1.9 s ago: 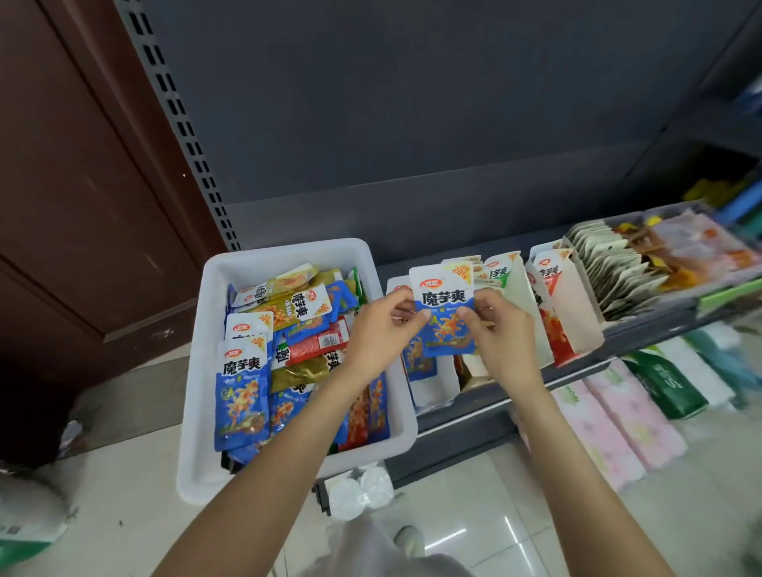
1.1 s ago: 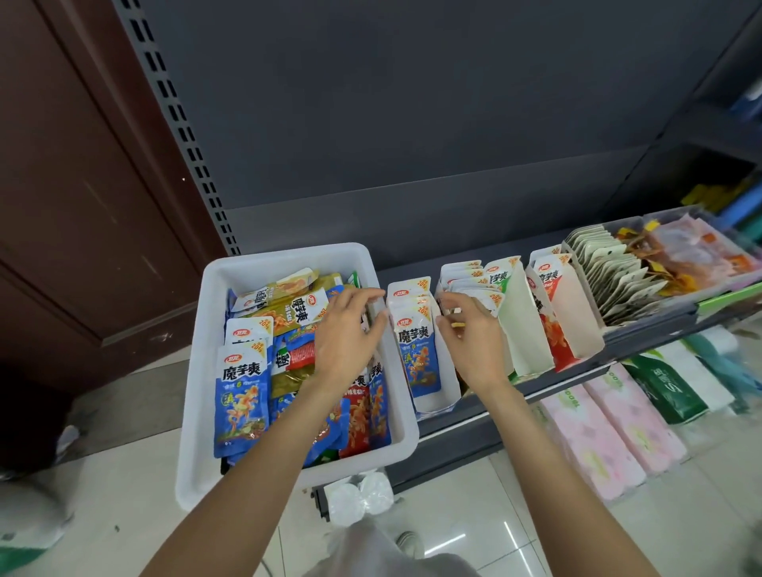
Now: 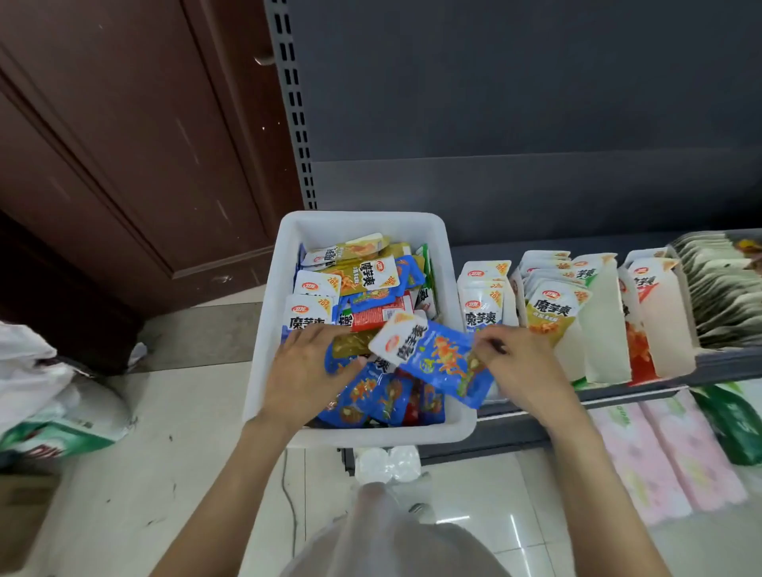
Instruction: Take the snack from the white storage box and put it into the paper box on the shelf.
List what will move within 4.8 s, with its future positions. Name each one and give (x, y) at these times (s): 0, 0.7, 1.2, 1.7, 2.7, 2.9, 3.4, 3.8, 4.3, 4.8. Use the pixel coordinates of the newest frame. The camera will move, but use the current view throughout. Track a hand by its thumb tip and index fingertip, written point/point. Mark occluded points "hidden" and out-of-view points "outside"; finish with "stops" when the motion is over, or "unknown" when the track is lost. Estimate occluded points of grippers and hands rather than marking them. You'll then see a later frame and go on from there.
blue snack packet: (433, 356) (508, 320) (490, 327) (494, 341) (494, 341) hidden hidden hidden hidden hidden
blue snack packet: (388, 397) (388, 397) (388, 397) (381, 391) (494, 313) (491, 328) (481, 324) stops
blue snack packet: (432, 402) (432, 402) (432, 402) (432, 402) (432, 402) (432, 402) (432, 402) (432, 402) (428, 400) (452, 347)
left hand: (362, 354)/(349, 325) (491, 297)/(483, 278) (467, 294)/(468, 282) (377, 391)/(372, 346) (474, 297)/(463, 273) (481, 293)/(473, 286) (469, 303)/(465, 268) (460, 291)/(455, 259) (387, 387)/(385, 333) (396, 332)/(392, 321)
right hand: (478, 339)/(467, 348) (516, 350)/(522, 349) (482, 351)/(483, 344) (386, 377)/(395, 355) (535, 346)/(539, 334) (512, 368)/(518, 352) (480, 365)/(473, 342) (476, 350)/(466, 334) (431, 387)/(436, 366) (461, 357)/(455, 343)

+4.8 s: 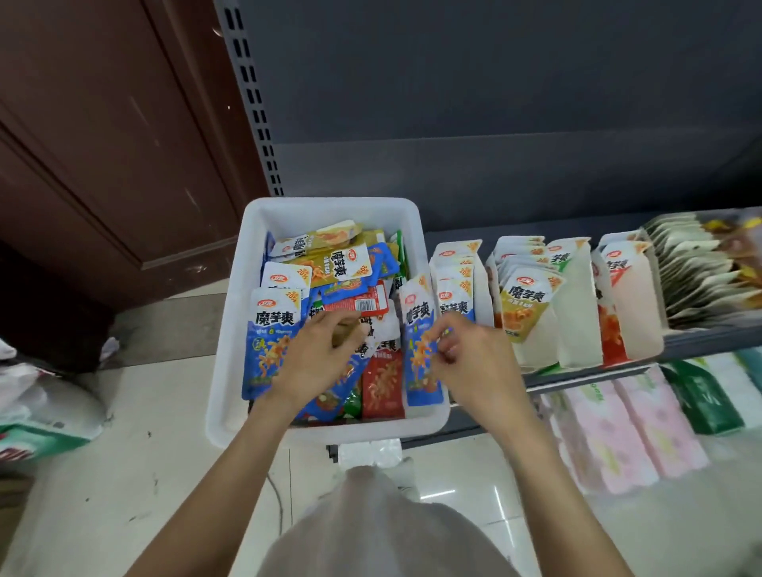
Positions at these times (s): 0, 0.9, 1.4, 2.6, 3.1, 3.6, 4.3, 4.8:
blue snack packet: (420, 341) (475, 306) (477, 345) (477, 345) (477, 345) hidden hidden hidden
blue snack packet: (335, 391) (335, 391) (335, 391) (381, 338) (522, 299) (472, 314) (458, 320) (458, 320)
left hand: (367, 325)/(363, 313) (447, 270)/(437, 261) (439, 288)/(439, 262) (324, 328)/(328, 321) (472, 327)/(484, 308) (459, 322)/(453, 301) (362, 331)/(353, 316) (334, 377)/(336, 333)
right hand: (433, 349)/(426, 336) (487, 322)/(487, 316) (485, 351)/(493, 325) (413, 323)/(433, 307) (553, 290)/(559, 295) (498, 297)/(498, 299) (422, 328)/(414, 320) (352, 377)/(367, 339)

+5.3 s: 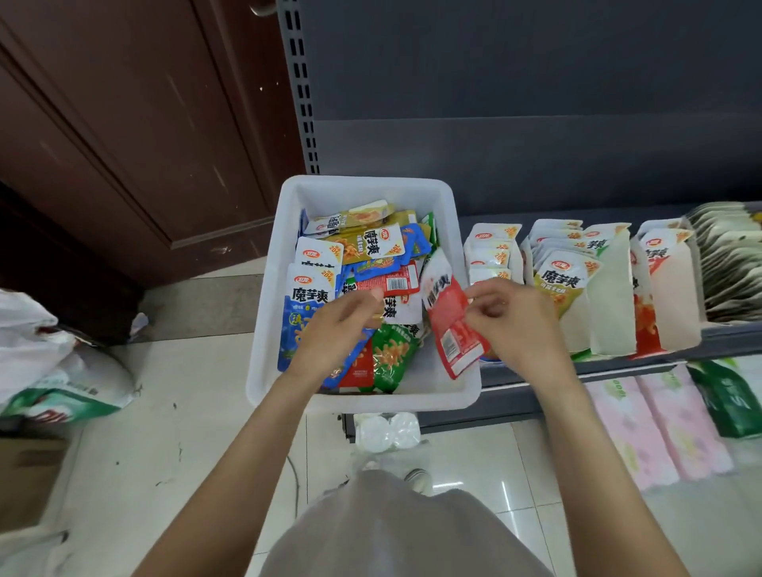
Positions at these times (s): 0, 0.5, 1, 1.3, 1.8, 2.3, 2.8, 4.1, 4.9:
red snack packet: (450, 315) (470, 279) (706, 309) outside (661, 275) (670, 269) (663, 261) stops
blue snack packet: (305, 312) (305, 312) (305, 312) (305, 312) (305, 312) (305, 312) (305, 312) (347, 311) (515, 292)
left hand: (384, 288)/(387, 294) (460, 277)/(462, 260) (635, 291)/(649, 266) (664, 284)/(664, 253) (655, 282)/(651, 262) (655, 280)/(651, 262) (557, 262)/(544, 261) (340, 312)/(323, 266) (494, 294)/(486, 289)
right hand: (465, 307)/(457, 294) (486, 309)/(502, 287) (752, 303)/(752, 301) outside (698, 250)/(689, 236) (709, 242)/(710, 226) (605, 283)/(590, 279) (361, 304)/(371, 302) (547, 280)/(551, 273)

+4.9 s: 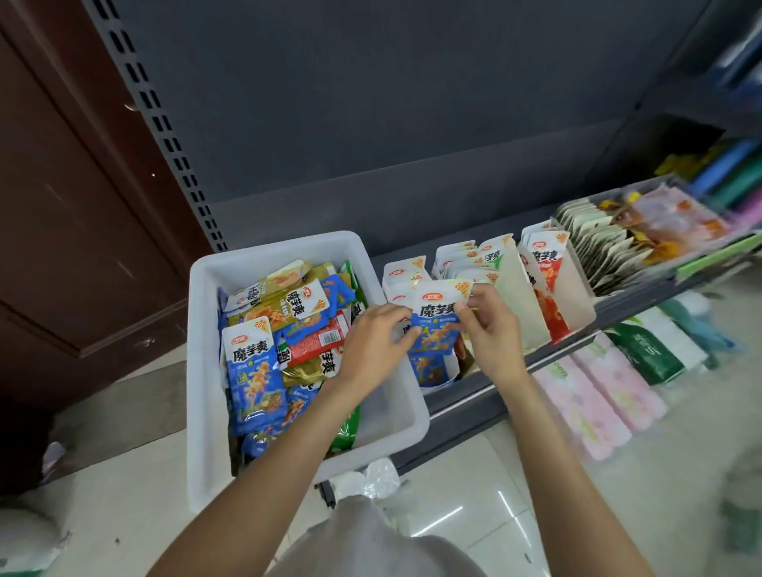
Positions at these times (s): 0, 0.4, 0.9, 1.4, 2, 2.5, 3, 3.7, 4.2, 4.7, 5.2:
blue snack packet: (437, 316) (419, 326) stops
red snack packet: (316, 341) (316, 341) (304, 343) (361, 321) (584, 263) (563, 259) (566, 266) (554, 258) stops
gold snack packet: (314, 369) (314, 369) (314, 369) (314, 369) (314, 369) (314, 369) (314, 369) (314, 369) (308, 363) (391, 331) (494, 299)
left hand: (418, 325)/(411, 322) (327, 328)/(320, 303) (294, 372)/(276, 332) (340, 320)/(332, 302) (568, 272)/(563, 257) (561, 231)/(558, 221) (559, 237)/(556, 228) (284, 385)/(283, 361) (315, 359)/(311, 334) (380, 338)/(375, 340) (451, 329)/(455, 304)
right hand: (457, 300)/(458, 295) (418, 305)/(408, 285) (344, 356)/(331, 348) (386, 327)/(383, 321) (561, 308)/(597, 281) (562, 285)/(573, 266) (563, 281)/(560, 257) (361, 354)/(347, 343) (333, 335)/(332, 331) (413, 304)/(416, 301) (521, 270)/(520, 268)

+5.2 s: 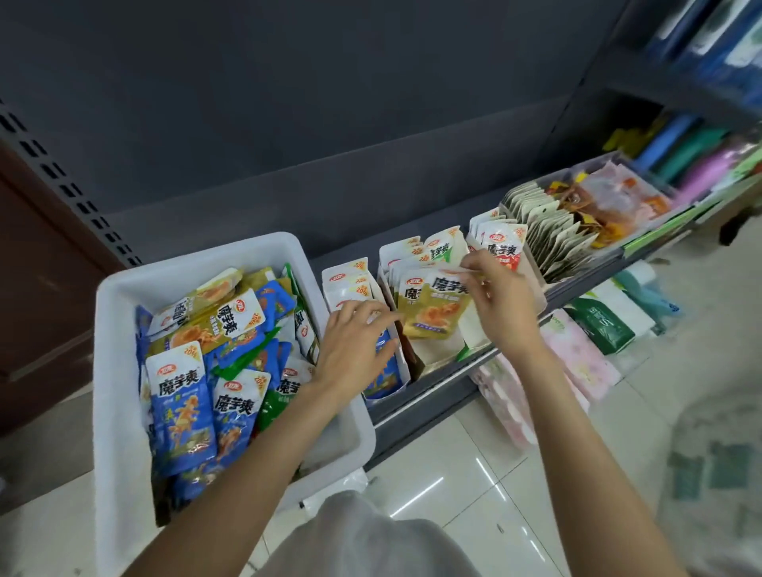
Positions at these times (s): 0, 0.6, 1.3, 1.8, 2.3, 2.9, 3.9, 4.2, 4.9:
gold snack packet: (438, 302) (419, 304) stops
green snack packet: (283, 395) (283, 395) (283, 395) (286, 424) (375, 350) (468, 267) (438, 253) stops
left hand: (397, 336)/(401, 308) (391, 330)/(397, 302) (264, 387)/(257, 362) (265, 419)/(257, 371) (362, 364)/(355, 350) (425, 337)/(424, 316) (267, 402)/(256, 370) (262, 410)/(254, 367) (265, 388)/(261, 361)
right hand: (464, 270)/(463, 267) (428, 280)/(427, 277) (298, 385)/(288, 367) (285, 387)/(291, 351) (400, 333)/(393, 317) (505, 251)/(481, 241) (288, 372)/(285, 352) (287, 375)/(278, 347) (303, 362)/(298, 351)

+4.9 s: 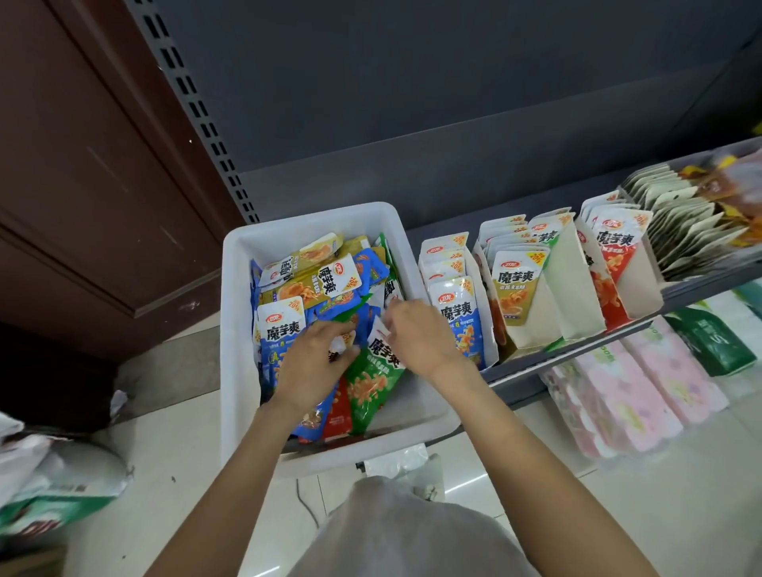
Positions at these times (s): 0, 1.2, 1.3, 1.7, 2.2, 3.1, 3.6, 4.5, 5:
green snack packet: (375, 372) (570, 248) (564, 250) (557, 248) stops
gold snack packet: (321, 283) (321, 283) (321, 283) (321, 283) (326, 280) (558, 277) (515, 289) stops
blue snack packet: (317, 410) (317, 410) (317, 410) (317, 410) (317, 410) (317, 410) (317, 410) (317, 410) (321, 390)
left hand: (358, 346)/(355, 321) (560, 220)/(564, 215) (550, 218)/(555, 213) (357, 289)/(354, 279) (335, 299)/(325, 273) (491, 312)/(499, 291) (507, 325)/(513, 304) (320, 364)/(311, 330) (318, 346)/(313, 314)
right hand: (395, 327)/(390, 316) (583, 223)/(572, 218) (577, 227)/(566, 219) (455, 263)/(439, 261) (339, 275)/(350, 269) (595, 257)/(594, 245) (548, 266)/(551, 242) (349, 345)/(359, 332) (368, 331)/(367, 329)

